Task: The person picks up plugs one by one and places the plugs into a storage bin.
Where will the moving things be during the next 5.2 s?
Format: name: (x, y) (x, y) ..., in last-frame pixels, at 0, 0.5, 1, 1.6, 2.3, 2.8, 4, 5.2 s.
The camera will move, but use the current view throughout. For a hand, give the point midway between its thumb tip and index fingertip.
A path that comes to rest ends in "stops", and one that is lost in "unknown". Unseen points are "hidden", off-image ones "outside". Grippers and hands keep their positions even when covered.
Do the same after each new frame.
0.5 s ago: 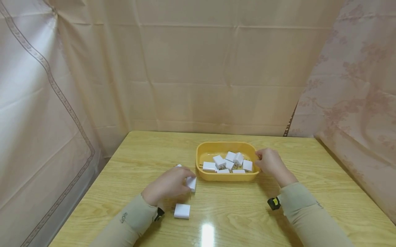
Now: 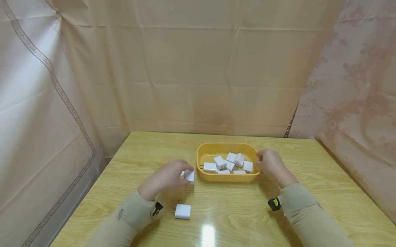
white charger plug: (190, 176) (190, 169) (196, 168) (204, 162) (207, 158) (210, 158) stops
left hand: (192, 176) (193, 170) (199, 169) (208, 162) (210, 159) (213, 158) (214, 155) (210, 160)

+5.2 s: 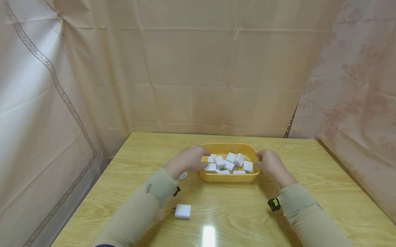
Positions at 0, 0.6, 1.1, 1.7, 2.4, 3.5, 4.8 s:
left hand: (209, 160) (204, 166) (199, 172) (193, 183) (192, 193) (190, 209) (186, 210)

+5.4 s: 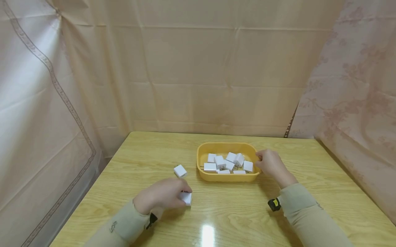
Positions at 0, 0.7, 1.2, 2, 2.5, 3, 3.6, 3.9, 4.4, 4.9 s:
white charger plug: (186, 198) (193, 180) (202, 165) (208, 153) (209, 151) (209, 153) (209, 157) stops
left hand: (189, 199) (198, 181) (206, 166) (212, 154) (212, 151) (213, 153) (212, 154) (212, 154) (208, 150) (201, 149)

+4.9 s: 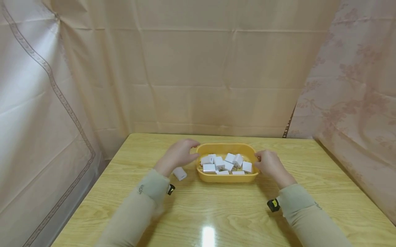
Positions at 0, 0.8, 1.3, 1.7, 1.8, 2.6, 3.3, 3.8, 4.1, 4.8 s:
white charger plug: (180, 174) (180, 174) (180, 174) (180, 174) (180, 174) (181, 173) (181, 172) (181, 172) (182, 171) (182, 162)
left hand: (200, 150) (192, 148) (189, 153) (188, 157) (188, 159) (185, 169) (184, 172) (184, 172) (185, 171) (185, 161)

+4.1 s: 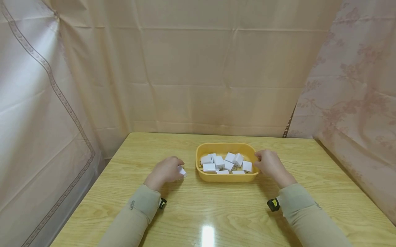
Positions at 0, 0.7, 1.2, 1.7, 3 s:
white charger plug: (182, 171) (182, 161) (184, 156) (194, 155) (208, 151)
left hand: (185, 170) (185, 160) (188, 155) (198, 155) (210, 151)

